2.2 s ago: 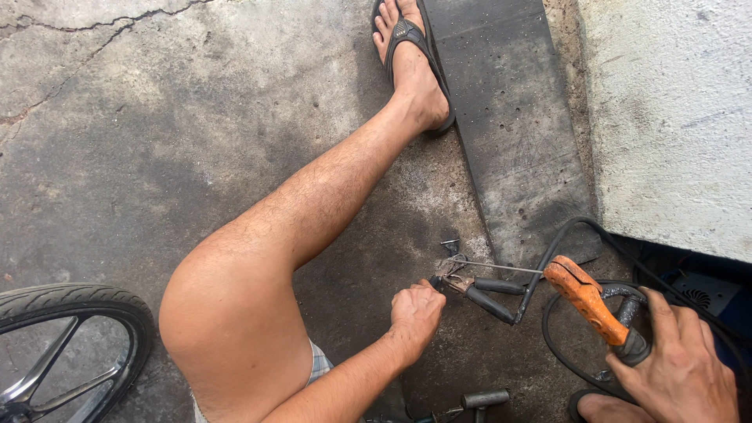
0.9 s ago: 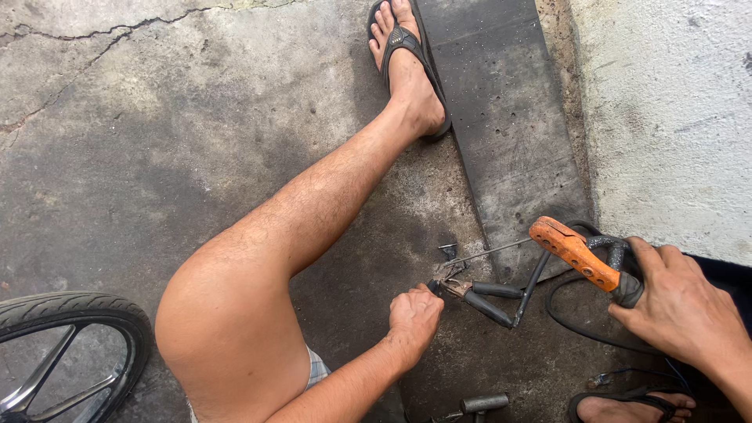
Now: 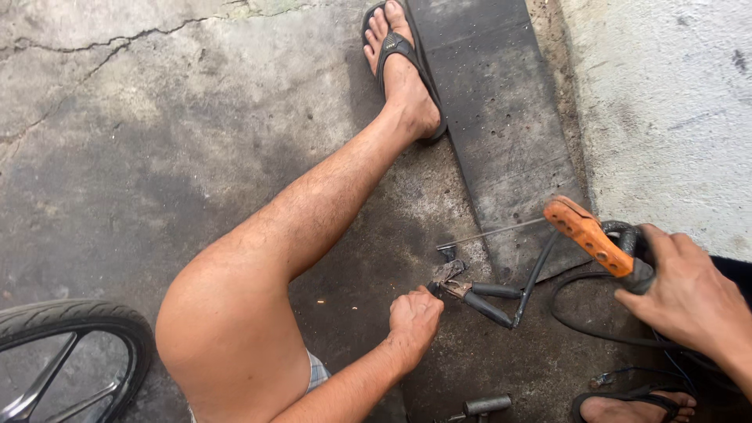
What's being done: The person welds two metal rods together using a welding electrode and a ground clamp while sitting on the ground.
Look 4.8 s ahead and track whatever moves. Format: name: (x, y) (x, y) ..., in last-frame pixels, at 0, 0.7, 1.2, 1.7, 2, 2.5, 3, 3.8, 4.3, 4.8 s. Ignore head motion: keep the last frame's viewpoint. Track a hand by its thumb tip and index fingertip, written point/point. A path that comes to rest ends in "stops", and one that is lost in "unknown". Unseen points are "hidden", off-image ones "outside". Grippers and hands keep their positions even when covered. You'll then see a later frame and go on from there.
orange electrode holder with welding rod: (591, 237) (577, 236) (576, 228) (578, 224) (576, 224) (581, 220) (578, 218) (573, 215) stops
left hand: (419, 308)/(419, 294) (419, 307)/(420, 287) (419, 308)/(419, 287) (419, 308)/(419, 286) (419, 308)/(419, 286) (419, 304)/(420, 286) (418, 306)/(421, 286) (420, 308)/(425, 314) (419, 307)/(420, 288) (418, 308)/(420, 286)
right hand: (613, 297)/(644, 231) (608, 290)/(626, 235) (608, 279)/(623, 225) (610, 276)/(627, 235) (610, 273)/(625, 232) (618, 270)/(629, 214) (616, 267)/(625, 213) (612, 263)/(621, 210) stops

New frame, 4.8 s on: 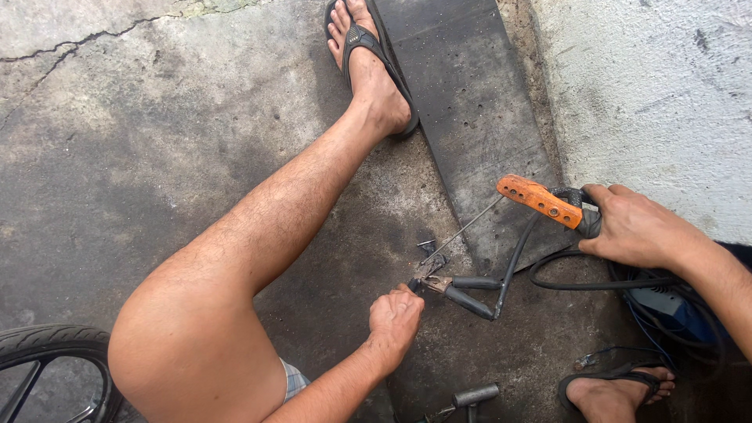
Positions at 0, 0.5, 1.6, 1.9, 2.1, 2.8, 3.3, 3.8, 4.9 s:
left hand: (399, 307)/(400, 286) (399, 308)/(400, 286) (402, 307)/(401, 288) (403, 307)/(401, 286) (398, 304)/(401, 293) (402, 309)/(406, 307) (401, 307)/(401, 287) (405, 311)/(410, 307) (399, 309)/(399, 288)

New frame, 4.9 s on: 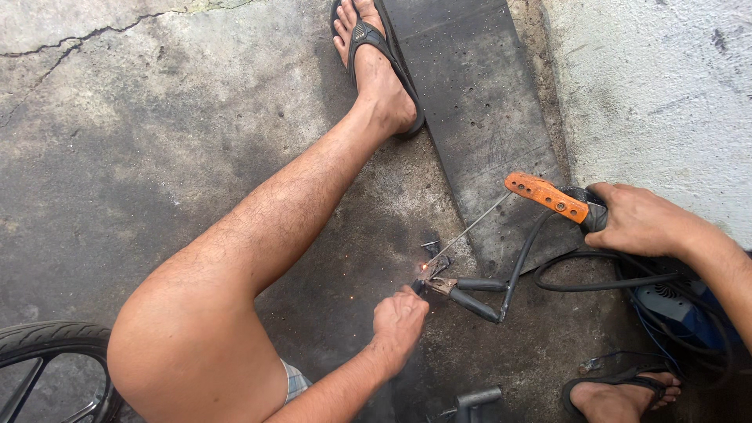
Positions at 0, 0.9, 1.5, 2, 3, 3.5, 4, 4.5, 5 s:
left hand: (402, 311)/(402, 289) (405, 308)/(409, 309) (403, 310)/(408, 305) (404, 313)/(406, 294) (396, 311)/(401, 315) (404, 312)/(407, 307) (400, 309)/(402, 296) (400, 310)/(402, 299) (396, 321)/(407, 323)
right hand: (587, 241)/(592, 189) (588, 238)/(594, 192) (586, 242)/(592, 195) (586, 240)/(592, 194) (584, 240)/(590, 191) (590, 235)/(597, 199) (588, 238)/(593, 193) (585, 236)/(593, 199) (586, 233)/(595, 205)

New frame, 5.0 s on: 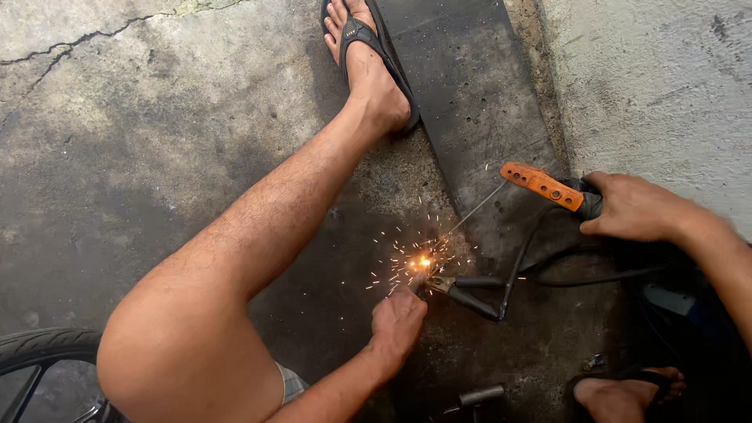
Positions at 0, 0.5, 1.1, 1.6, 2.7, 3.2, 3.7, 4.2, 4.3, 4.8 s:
orange electrode holder with welding rod: (544, 188) (546, 192) (543, 194) (596, 180) outside (631, 406) (601, 403) (699, 391) (709, 399) (536, 377)
left hand: (394, 320)/(406, 322) (399, 307)/(401, 288) (399, 313)/(407, 312) (400, 305)/(405, 303) (403, 308)/(393, 306) (415, 311)/(408, 315) (412, 298)/(408, 295) (418, 310)/(419, 301) (420, 310)/(413, 295) (420, 305)/(415, 309)
right hand: (584, 229)/(594, 199) (588, 235)/(592, 192) (583, 236)/(589, 196) (613, 241)/(625, 191) outside outside/(718, 413) outside/(669, 418) (624, 408)/(655, 421) outside/(647, 422) (515, 408)/(547, 407)

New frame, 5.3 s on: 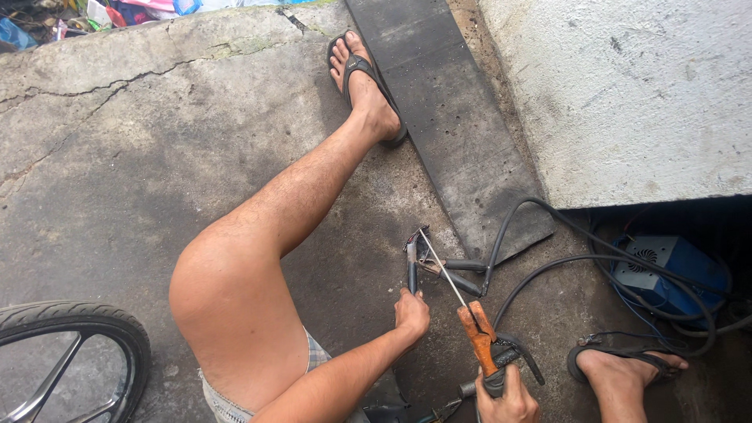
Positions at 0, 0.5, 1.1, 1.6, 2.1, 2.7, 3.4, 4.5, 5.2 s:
orange electrode holder with welding rod: (481, 338) (474, 337) (463, 336) (480, 334) (540, 340) (582, 349) (588, 356) (541, 394) (528, 400)
ground clamp with black handles: (454, 271) (454, 271) (454, 271) (454, 271) (463, 255) (484, 256) (455, 258) (450, 231) (446, 247)
dark-handled pliers: (412, 273) (412, 272) (412, 271) (412, 271) (417, 258) (429, 259) (416, 265) (422, 266) (439, 296)
small metal rod workpiece: (421, 240) (422, 239) (422, 239) (420, 239) (424, 219) (439, 222) (424, 238) (449, 255) (462, 276)
left hand: (417, 291)/(413, 296) (417, 291)/(413, 297) (418, 290)/(414, 298) (417, 290)/(412, 293) (419, 277)/(410, 271) (432, 286)/(426, 278) (432, 280)/(431, 289) (416, 266)/(415, 277) (435, 300)/(440, 310)
right hand: (485, 368)/(500, 378) (481, 372)/(498, 370) (475, 374)/(494, 363) (488, 370)/(502, 371) (519, 367)/(541, 359) (555, 363)/(584, 371) (567, 382)/(598, 374) outside outside

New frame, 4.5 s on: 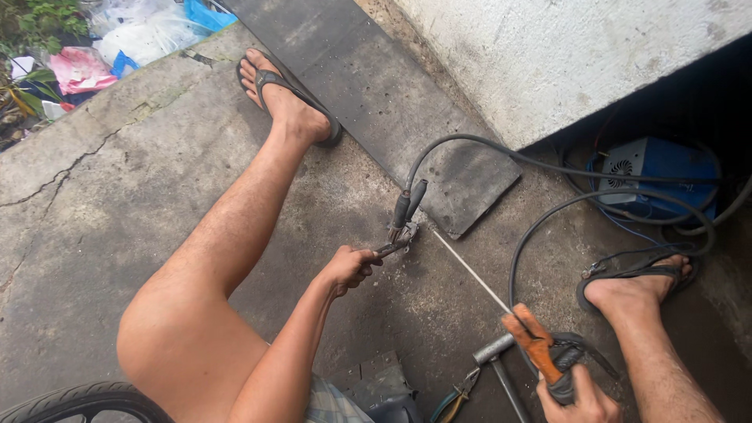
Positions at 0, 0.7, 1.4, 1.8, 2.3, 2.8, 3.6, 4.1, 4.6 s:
orange electrode holder with welding rod: (535, 343) (525, 353) (523, 339) (514, 336) (507, 330) (505, 330) (509, 334) (515, 335) (517, 335)
ground clamp with black handles: (405, 209) (411, 226) (414, 225) (414, 225) (414, 223) (414, 224) (411, 215) (414, 221) (413, 223)
dark-handled pliers: (383, 253) (412, 276) (423, 273) stops
small metal rod workpiece: (407, 234) (430, 249) stops
left hand: (377, 255)/(380, 265) (410, 281)/(418, 289) (420, 280)/(428, 287) stops
right hand: (550, 374)/(563, 378) (547, 386)/(560, 384) (536, 376)/(551, 376) (528, 375)/(546, 367) (524, 372)/(540, 360) (521, 373)/(538, 357) (529, 375)/(542, 366) (531, 374)/(543, 367) (530, 375)/(546, 371)

